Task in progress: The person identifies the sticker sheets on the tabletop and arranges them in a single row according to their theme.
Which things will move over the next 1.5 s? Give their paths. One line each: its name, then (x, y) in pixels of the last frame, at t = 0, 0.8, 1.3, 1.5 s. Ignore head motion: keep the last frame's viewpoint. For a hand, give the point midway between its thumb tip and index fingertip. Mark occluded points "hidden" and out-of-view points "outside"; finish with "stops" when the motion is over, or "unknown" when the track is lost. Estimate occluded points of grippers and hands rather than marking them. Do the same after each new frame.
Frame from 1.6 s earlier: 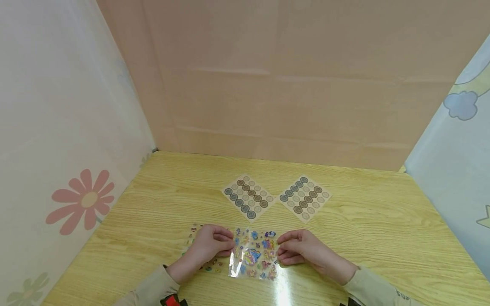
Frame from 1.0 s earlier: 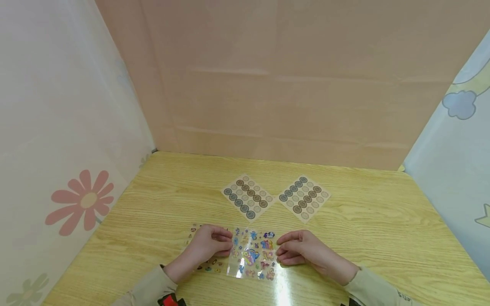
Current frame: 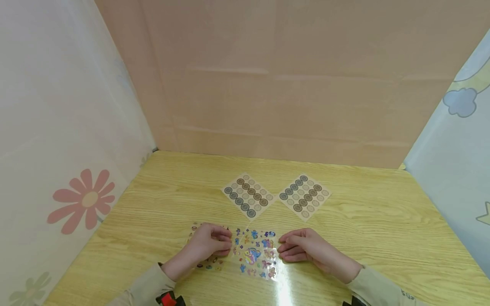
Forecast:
left hand: (235, 245) (242, 242) (239, 223) (234, 213)
right hand: (286, 244) (287, 238) (292, 222) (295, 214)

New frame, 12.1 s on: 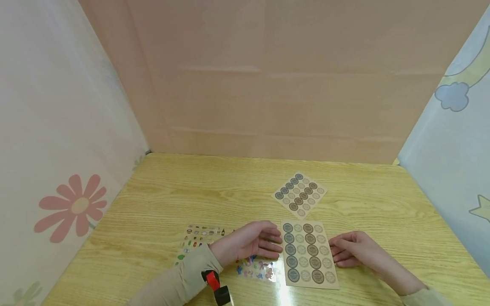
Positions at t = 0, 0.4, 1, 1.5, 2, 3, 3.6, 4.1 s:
left hand: (284, 235) (283, 235) (284, 235) (284, 233) (282, 222) (269, 186) (269, 181) (273, 182)
right hand: (335, 247) (336, 246) (336, 247) (337, 246) (339, 234) (340, 190) (341, 180) (338, 179)

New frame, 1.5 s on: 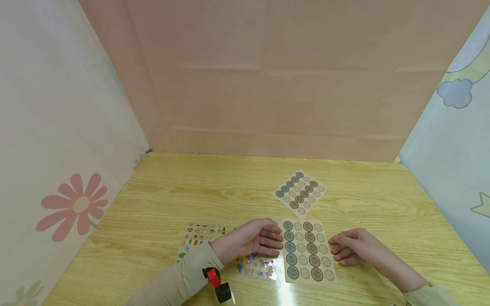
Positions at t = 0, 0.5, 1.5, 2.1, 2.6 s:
left hand: (284, 232) (282, 221) (270, 184) (270, 180) (273, 180)
right hand: (337, 245) (340, 233) (340, 189) (341, 178) (338, 178)

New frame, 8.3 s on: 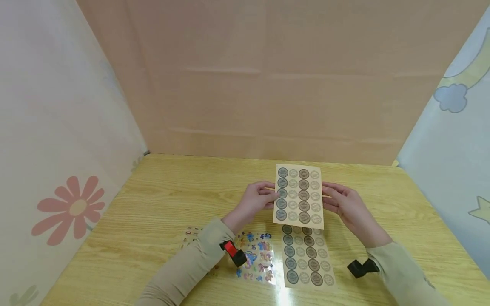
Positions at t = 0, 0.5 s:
kraft sheet of round stickers: (299, 196) (312, 202)
left hand: (283, 192) (297, 198)
right hand: (327, 186) (339, 200)

